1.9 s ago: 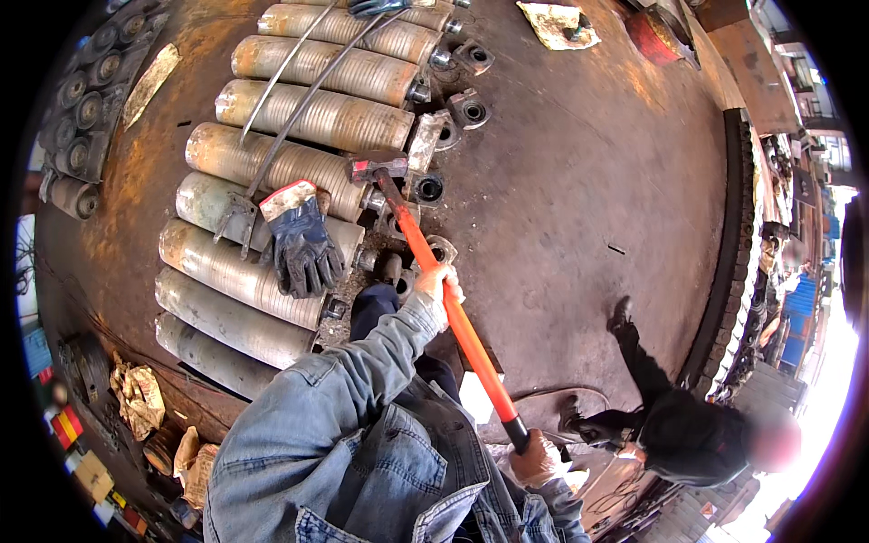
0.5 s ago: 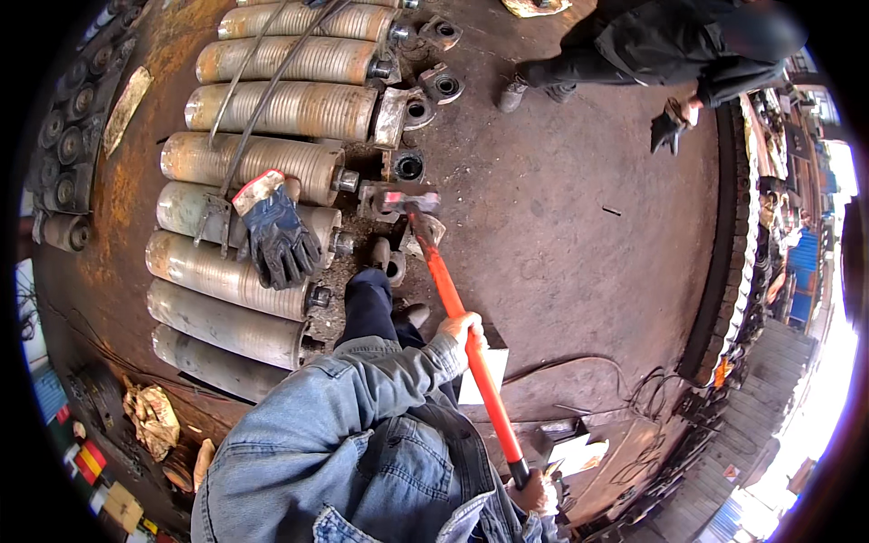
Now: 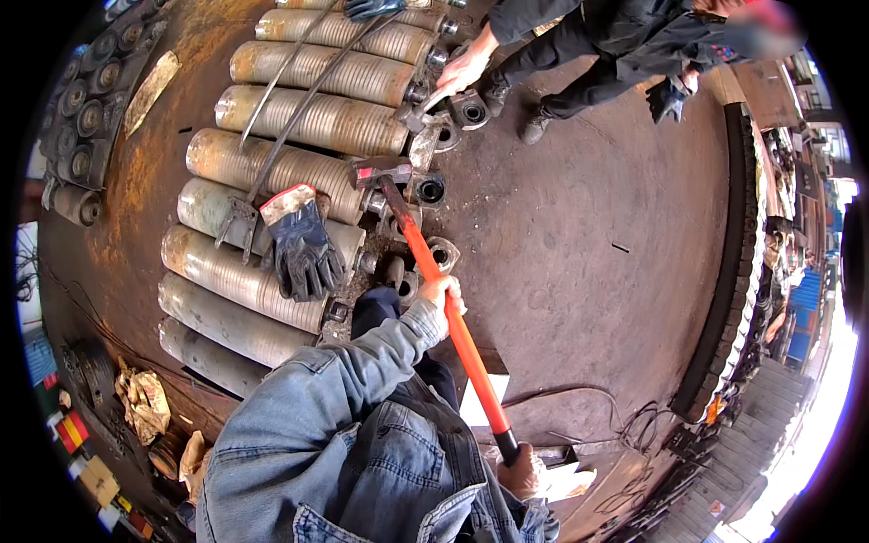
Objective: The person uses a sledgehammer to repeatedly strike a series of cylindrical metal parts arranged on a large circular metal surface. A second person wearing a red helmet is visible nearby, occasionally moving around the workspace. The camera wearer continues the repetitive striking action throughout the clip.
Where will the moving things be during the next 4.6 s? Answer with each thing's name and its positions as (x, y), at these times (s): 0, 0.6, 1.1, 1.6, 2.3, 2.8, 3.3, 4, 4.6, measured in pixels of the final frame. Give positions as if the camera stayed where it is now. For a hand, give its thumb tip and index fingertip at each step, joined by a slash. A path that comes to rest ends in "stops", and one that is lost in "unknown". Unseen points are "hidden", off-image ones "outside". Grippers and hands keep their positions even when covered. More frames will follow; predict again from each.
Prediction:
orange-handled sledgehammer: (443, 299) (328, 240) (229, 205) (436, 291) (418, 242) (339, 216) (68, 130) (435, 303) (362, 265)
left hand: (454, 280)/(450, 285) (359, 242)/(357, 254) (189, 148)/(196, 171) (463, 292)/(461, 299) (434, 222)/(433, 228) (370, 213)/(371, 223) unknown
right hand: (505, 458)/(520, 449) (488, 394)/(496, 375) (479, 325)/(484, 301) (516, 477)/(530, 467) (492, 441)/(509, 425) (480, 395)/(491, 373) (329, 191)/(335, 162) (494, 485)/(512, 476) (483, 442)/(499, 423)

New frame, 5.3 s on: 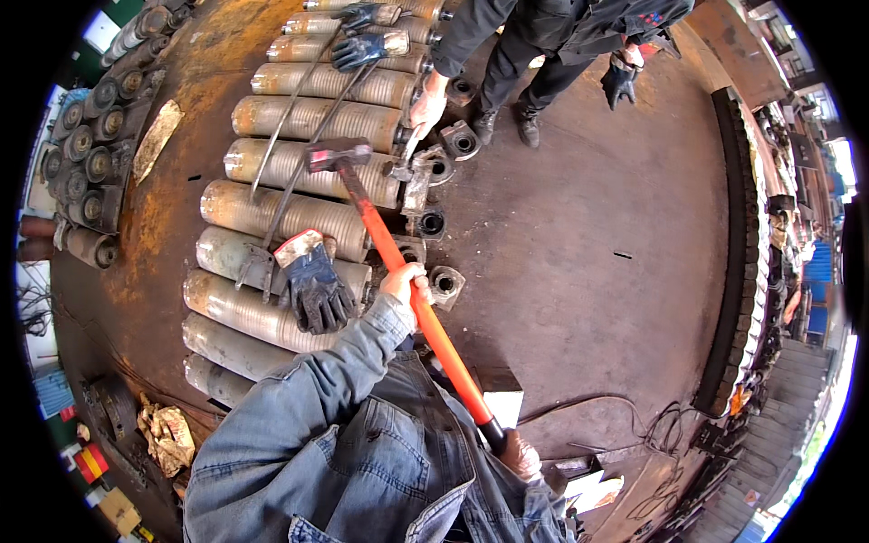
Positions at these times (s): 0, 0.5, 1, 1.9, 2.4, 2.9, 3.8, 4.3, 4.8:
orange-handled sledgehammer: (403, 276) (341, 263) (184, 212) (392, 317) (290, 277) (135, 214) (405, 315) (366, 278) (417, 275)
left hand: (422, 266)/(420, 272) (364, 258)/(364, 269) (83, 148)/(87, 163) (418, 318)/(414, 326) (313, 274)/(316, 284) (51, 167)/(60, 174) (426, 311)/(423, 321) (393, 274)/(390, 283) (436, 268)/(431, 275)
right hand: (489, 450)/(505, 433) (471, 415)/(485, 394) (388, 285)/(386, 254) (504, 473)/(520, 458) (463, 397)/(468, 374) (326, 259)/(327, 234) (509, 475)/(524, 459) (494, 435)/(506, 415) (498, 449)/(512, 434)

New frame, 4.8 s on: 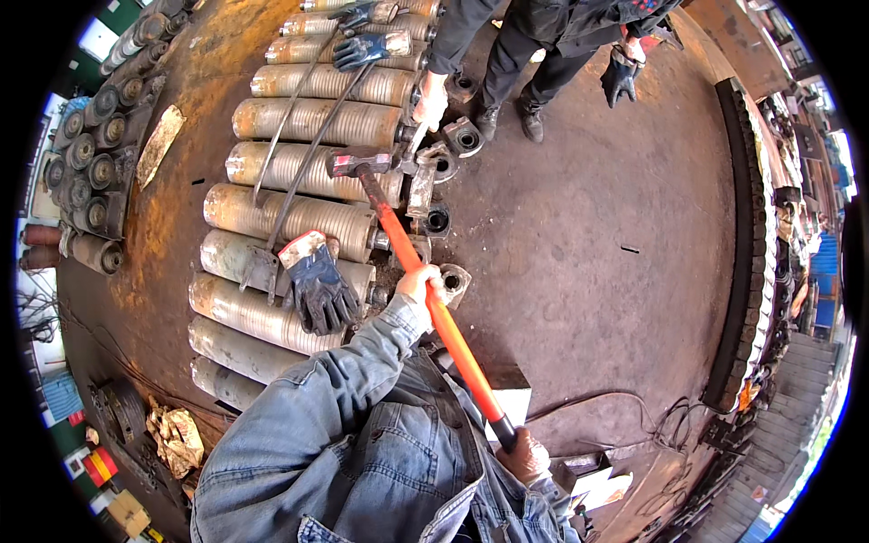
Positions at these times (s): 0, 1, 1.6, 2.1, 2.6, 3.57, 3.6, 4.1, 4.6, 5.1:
orange-handled sledgehammer: (418, 274) (424, 265) (410, 317) (383, 276) (411, 285) (440, 285) (440, 300) (412, 330) (371, 312) (396, 289)
left hand: (437, 267)/(432, 274) (429, 255)/(429, 264) (431, 314)/(427, 323) (410, 277)/(407, 285) (430, 279)/(428, 286) (451, 290)/(450, 292) (459, 299)/(457, 303) (435, 332)/(433, 338) (392, 309)/(391, 316) (419, 287)/(416, 293)
right hand: (502, 448)/(517, 434) (508, 445)/(524, 435) (501, 477)/(519, 462) (499, 446)/(511, 427) (496, 452)/(510, 437) (521, 461)/(535, 451) (523, 469)/(537, 459) (504, 485)/(522, 471) (493, 455)/(511, 438) (496, 452)/(511, 439)

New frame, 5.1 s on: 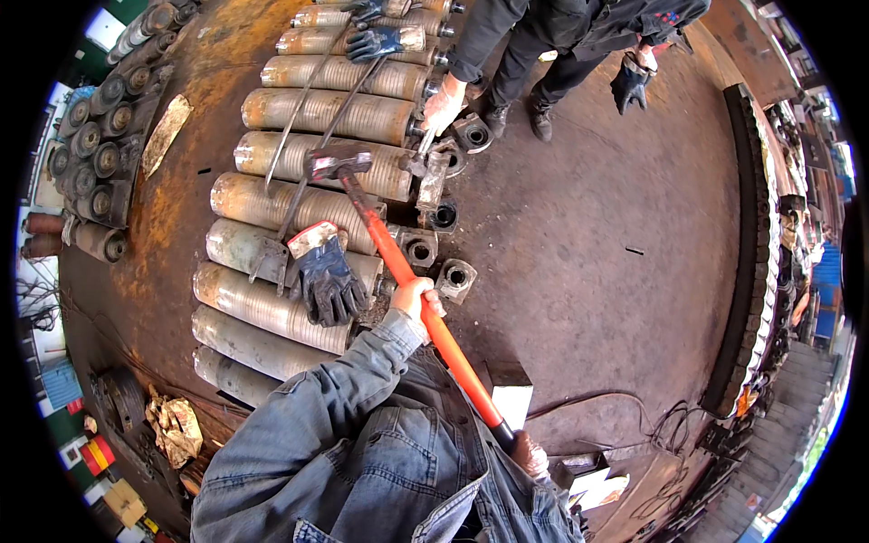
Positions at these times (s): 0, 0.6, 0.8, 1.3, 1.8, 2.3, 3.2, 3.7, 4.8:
orange-handled sledgehammer: (407, 282) (373, 272) (256, 233) (396, 244) (445, 317) (380, 290) (409, 272) (204, 201) (400, 298)
left hand: (430, 281)/(427, 287) (397, 271)/(397, 276) (283, 224)/(286, 234) (387, 220)/(385, 233) (471, 318)/(465, 325) (407, 288)/(406, 297) (429, 268)/(426, 276) (103, 139)/(106, 156) (423, 293)/(422, 302)
right hand: (500, 448)/(516, 435) (490, 425)/(500, 410) (452, 360)/(457, 339) (535, 415)/(548, 400) (521, 488)/(540, 478) (511, 443)/(522, 429) (505, 450)/(520, 432) (411, 281)/(411, 261) (516, 451)/(526, 437)

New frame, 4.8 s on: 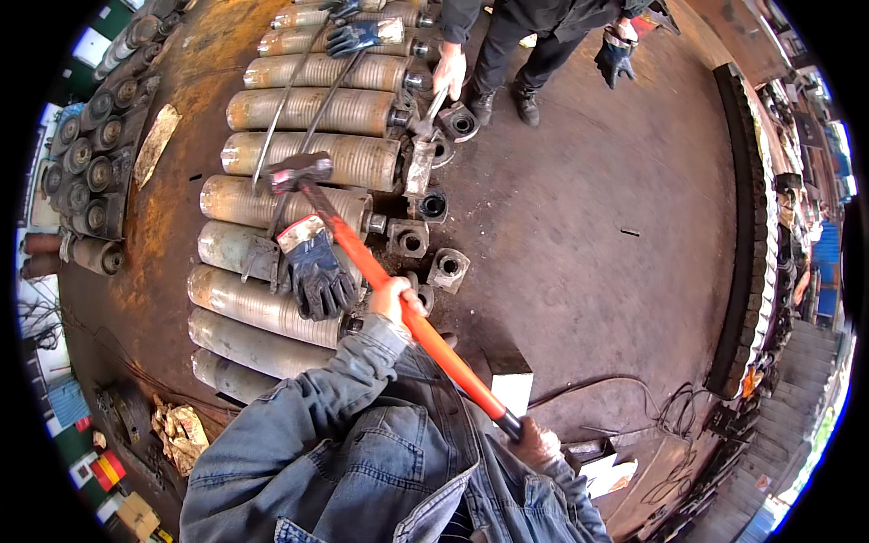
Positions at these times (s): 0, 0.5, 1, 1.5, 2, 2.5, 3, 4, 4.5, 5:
orange-handled sledgehammer: (383, 285) (170, 234) (184, 195) (507, 329) (480, 347) (539, 337) (591, 343) (650, 459) (613, 502) (584, 519)
left hand: (404, 279)/(403, 287) (108, 187)/(114, 197) (85, 124)/(87, 140) (529, 329)/(523, 337) (482, 319)/(475, 328) (469, 268)/(462, 275) (549, 279)/(542, 283) (502, 203)/(498, 207) (489, 244)/(482, 241) (611, 256)/(612, 254)
right hand: (512, 439)/(522, 423) (387, 294)/(385, 273) (387, 276)/(387, 252) (531, 508)/(549, 505) (544, 500)/(566, 493) (637, 420)/(655, 387) (623, 460)/(639, 445) (653, 451)/(655, 457) (617, 509)/(617, 518) (572, 540)/outside

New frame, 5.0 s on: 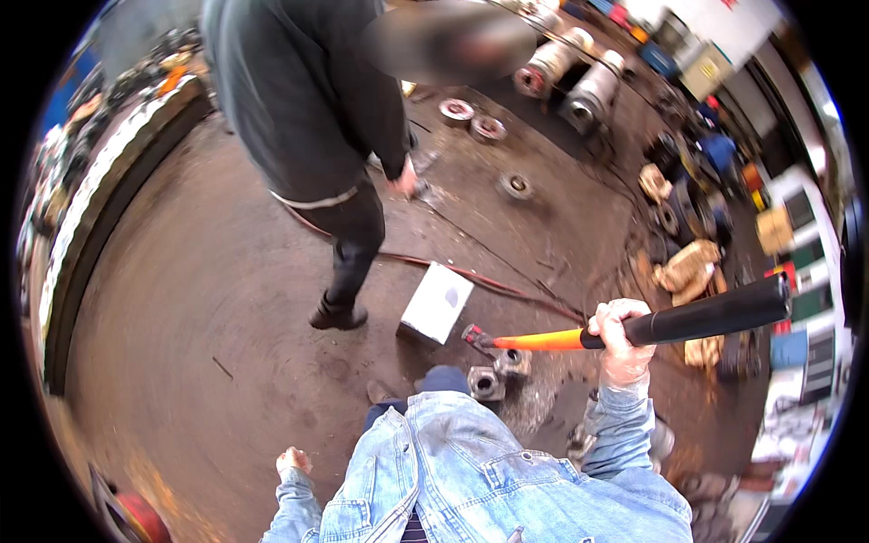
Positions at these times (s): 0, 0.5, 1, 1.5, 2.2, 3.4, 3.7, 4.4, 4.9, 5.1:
orange-handled sledgehammer: (570, 339) (618, 406) (663, 399) (665, 363) (692, 295) (712, 261) (708, 245) (681, 156) (656, 141) (639, 143)
left hand: (296, 452)/(295, 456) (275, 347)/(256, 337) (392, 307)/(389, 308) (421, 290)/(420, 288) (420, 171)/(389, 176) (582, 227)/(581, 227) (597, 211)/(595, 211) (621, 165)/(618, 167) (653, 215)/(651, 218) (658, 222)/(653, 226)
right hand: (606, 320)/(622, 316) (663, 390)/(674, 393) (692, 392)/(700, 393) (708, 363)/(712, 367) (720, 292)/(723, 295) (724, 260)/(729, 261) (719, 244)/(723, 243) (683, 158)/(685, 157) (655, 138)/(657, 135) (637, 138)/(639, 136)

